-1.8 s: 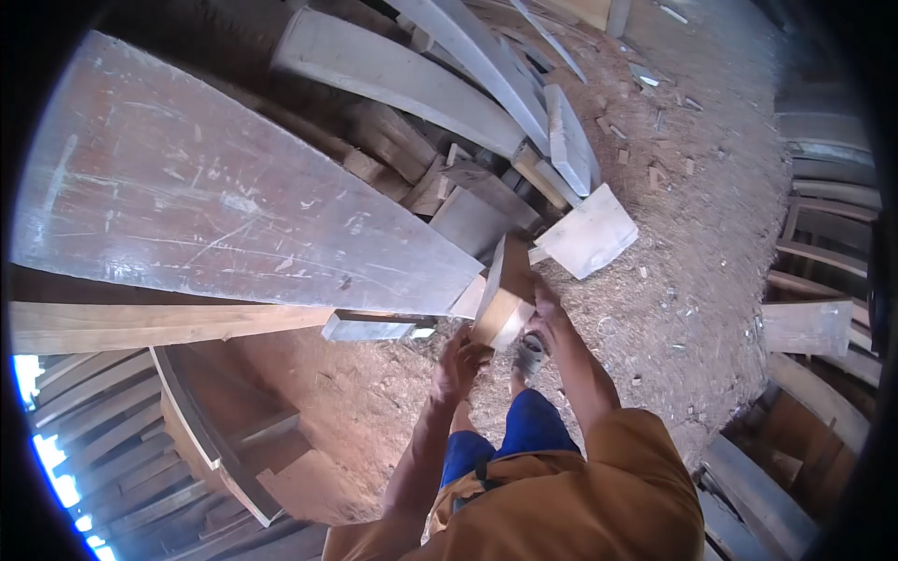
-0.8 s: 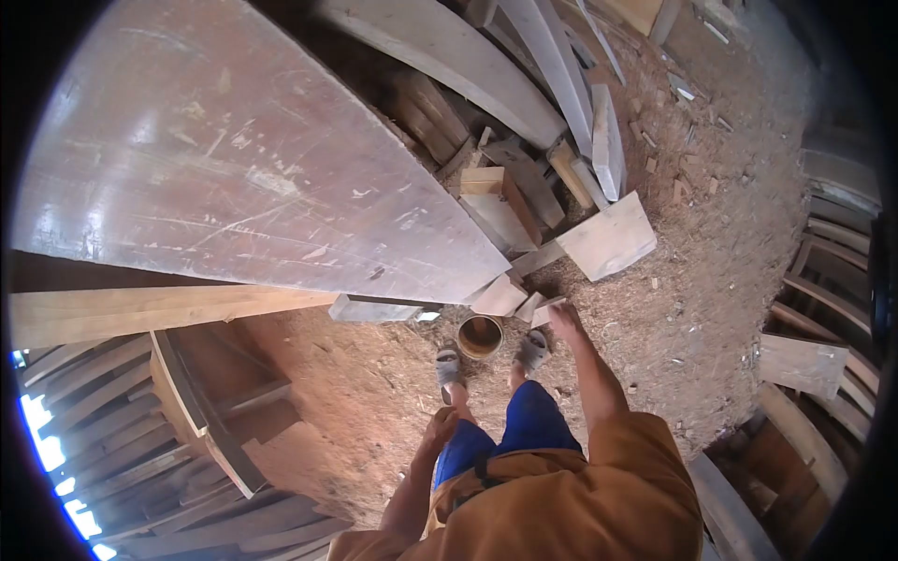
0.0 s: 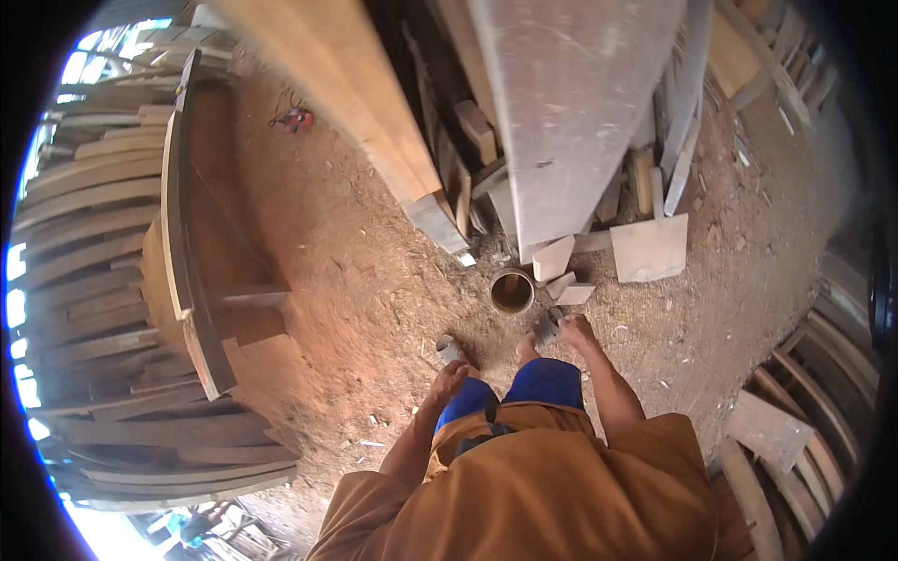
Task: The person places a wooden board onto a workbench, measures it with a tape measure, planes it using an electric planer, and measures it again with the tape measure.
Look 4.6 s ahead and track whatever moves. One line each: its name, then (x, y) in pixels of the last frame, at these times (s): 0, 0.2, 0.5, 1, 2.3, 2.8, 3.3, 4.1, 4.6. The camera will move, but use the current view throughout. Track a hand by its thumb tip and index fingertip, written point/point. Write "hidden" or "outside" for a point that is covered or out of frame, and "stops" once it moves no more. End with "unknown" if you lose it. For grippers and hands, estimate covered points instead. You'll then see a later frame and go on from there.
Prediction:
short grey plank: (441, 229) (441, 229) (444, 228) (441, 233) (466, 212) (467, 211) (467, 211) hidden hidden
left hand: (465, 368)/(467, 365) (436, 384)/(437, 381) (382, 413)/(385, 411) (405, 416)/(410, 414) (411, 398)/(415, 395) (434, 455)/(444, 454) (365, 436)/(384, 425) (291, 316)/(300, 316) (212, 286)/(206, 294)
right hand: (561, 321)/(564, 325) (489, 273)/(499, 248) (423, 223)/(435, 187) (425, 223)/(419, 201) (462, 186)/(476, 171) (508, 368)/(505, 357) (417, 272)/(421, 277) (385, 257)/(395, 254) (242, 161)/(250, 164)

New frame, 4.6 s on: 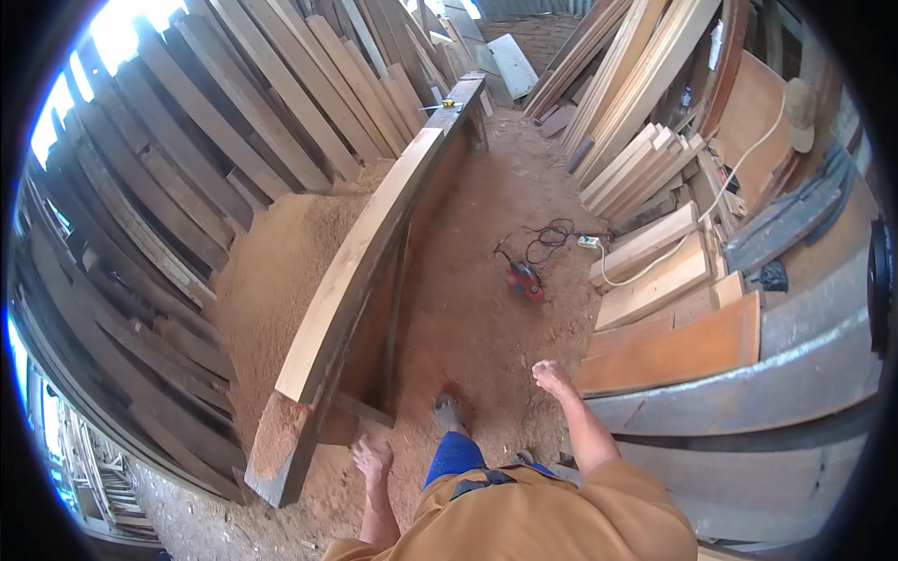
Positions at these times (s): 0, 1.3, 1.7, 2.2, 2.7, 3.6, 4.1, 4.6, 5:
yellow tape measure: (449, 104) (449, 104) (449, 104) (449, 104) (449, 104) (460, 91) stops
metal try square: (436, 107) (436, 107) (436, 107) (436, 107) (436, 107) (436, 107) (439, 93) (433, 88) (429, 73)
left hand: (384, 444)/(362, 436) (404, 217)/(378, 208) (437, 162)/(427, 154) (454, 125)/(446, 123) (460, 98)/(448, 98) (465, 89)/(455, 90) (456, 97)/(452, 105) (478, 124)/(479, 133) (470, 140)/(473, 149)
right hand: (535, 369)/(534, 375) (526, 212)/(527, 219) (513, 188)/(513, 192) (525, 178)/(526, 184) (543, 127)/(543, 130) (480, 93)/(482, 98) (461, 90)/(458, 93) (458, 100)/(452, 101) (441, 106)/(430, 108)

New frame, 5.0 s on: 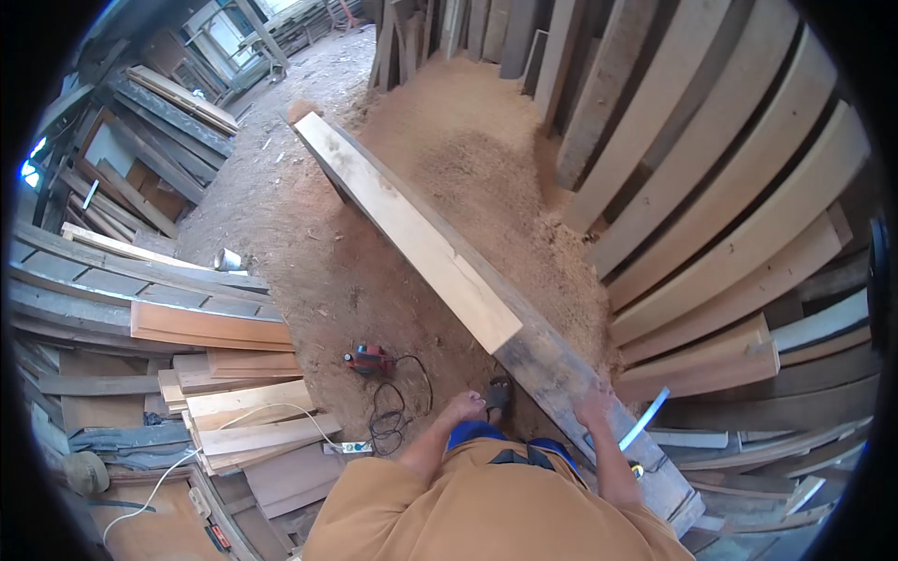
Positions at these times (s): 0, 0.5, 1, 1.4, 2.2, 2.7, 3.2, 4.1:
long pale wooden board: (407, 231) (407, 231) (401, 229) (409, 238) (434, 233) (429, 244) stops
left hand: (484, 402)/(477, 399) (445, 399)/(442, 395) (462, 358)/(458, 361) (483, 370)/(477, 376) (488, 373)/(486, 373) (454, 381)/(449, 376) (463, 380)/(455, 373) (455, 387)/(442, 378)
right hand: (574, 397)/(595, 379) (481, 354)/(496, 304) (481, 364)/(493, 313) (487, 403)/(501, 350) (500, 371)/(517, 336) (468, 387)/(475, 383) (475, 393)/(486, 387) (473, 380)/(478, 380)

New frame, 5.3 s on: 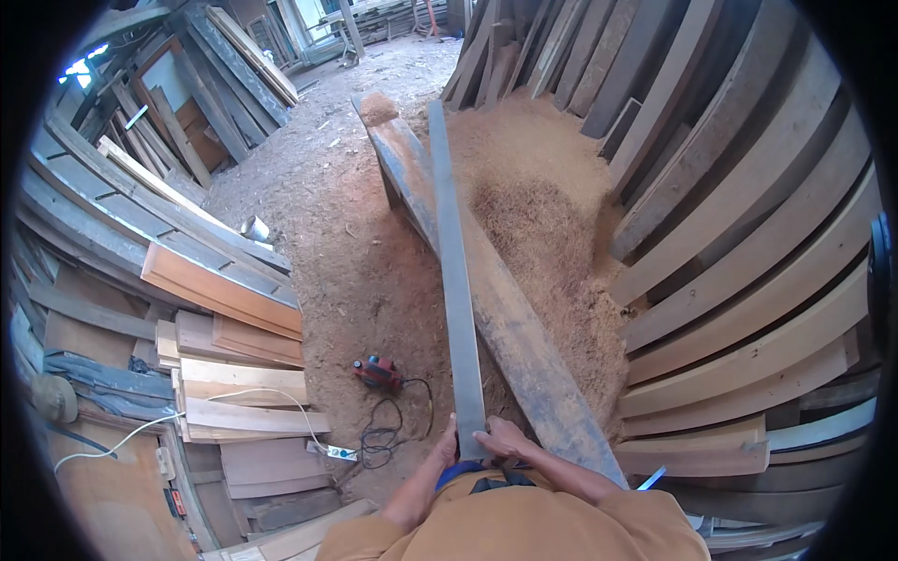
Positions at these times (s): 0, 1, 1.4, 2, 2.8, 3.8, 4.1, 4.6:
long pale wooden board: (456, 278) (441, 280) (442, 282) (443, 294) (448, 286) (511, 305) (489, 279) (480, 260)
left hand: (456, 414)/(480, 421) (444, 422)/(432, 409) (459, 413)/(454, 413) (448, 407)/(452, 411) (479, 417)/(465, 414) (496, 379)/(537, 352) (459, 357)/(524, 328) (460, 326)/(528, 299)
right hand: (475, 435)/(490, 434) (508, 437)/(507, 438) (547, 466)/(543, 470) (549, 448)/(551, 453) (482, 424)/(484, 423) (561, 421)/(575, 364) (550, 393)/(568, 326) (556, 366)/(570, 291)

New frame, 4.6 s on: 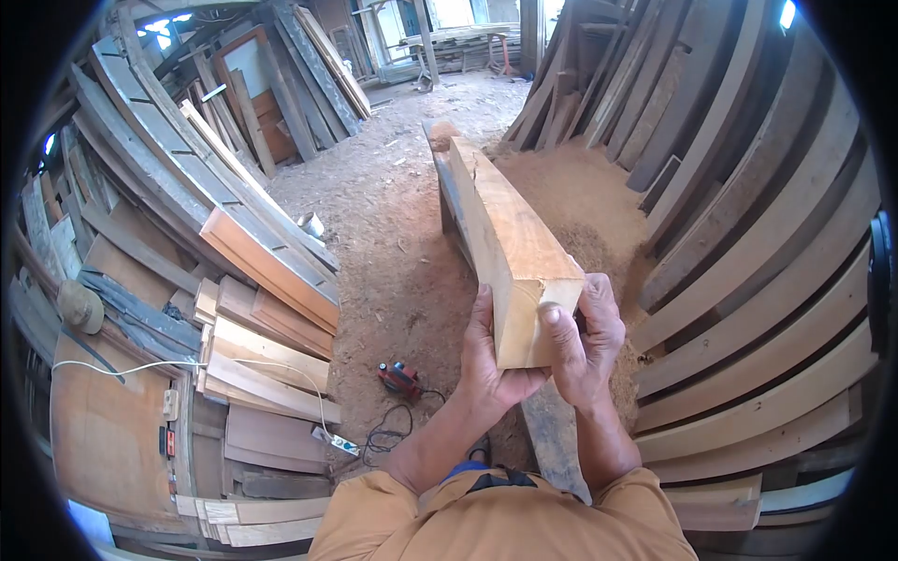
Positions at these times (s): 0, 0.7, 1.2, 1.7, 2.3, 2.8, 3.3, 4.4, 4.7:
long pale wooden board: (505, 236) (507, 273) (496, 287) (490, 291) (494, 295) (489, 296) (489, 295) (499, 286) (509, 291)
left hand: (485, 286)/(537, 276) (486, 373)/(521, 354) (479, 406)/(513, 403) (480, 420)/(507, 421) (496, 425)/(504, 427) (496, 435)/(493, 430) (490, 440)/(484, 433) (506, 447)/(477, 434) (520, 440)/(497, 417)
right hand: (546, 312)/(563, 263) (525, 398)/(543, 340) (508, 400)/(514, 383) (500, 412)/(516, 404) (510, 414)/(510, 410) (500, 418)/(497, 423) (495, 418)/(505, 427) (496, 408)/(518, 402) (509, 413)/(519, 406)

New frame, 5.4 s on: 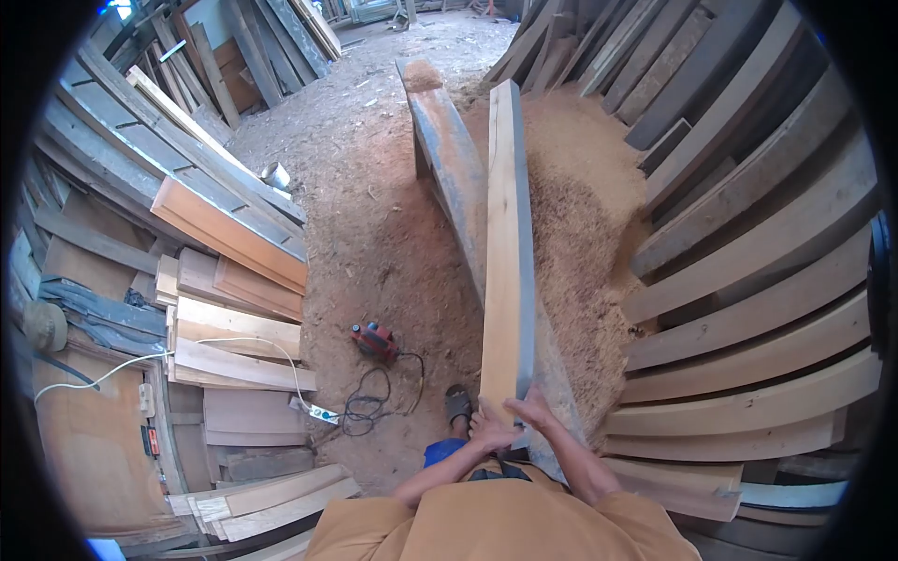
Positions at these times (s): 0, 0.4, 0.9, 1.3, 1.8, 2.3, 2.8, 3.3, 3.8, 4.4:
long pale wooden board: (508, 255) (489, 277) (508, 278) (519, 265) (525, 268) (520, 286) (521, 285) (514, 292) (503, 324) (471, 319)
left hand: (521, 432)/(477, 400) (439, 451)/(412, 407) (390, 433)/(378, 386) (391, 425)/(369, 383) (391, 395)/(364, 363) (370, 371)/(347, 341) (366, 348)/(348, 321) (372, 320)/(375, 339) (369, 319)/(385, 313) (373, 287)/(383, 293)
right hand: (507, 402)/(520, 382) (440, 425)/(453, 424) (521, 392)/(523, 399) (535, 376)/(533, 381) (561, 314)/(561, 317) (602, 266)/(604, 277) (617, 258)/(616, 266) (594, 281)/(594, 287) (567, 303)/(579, 298) (600, 348)/(617, 343)

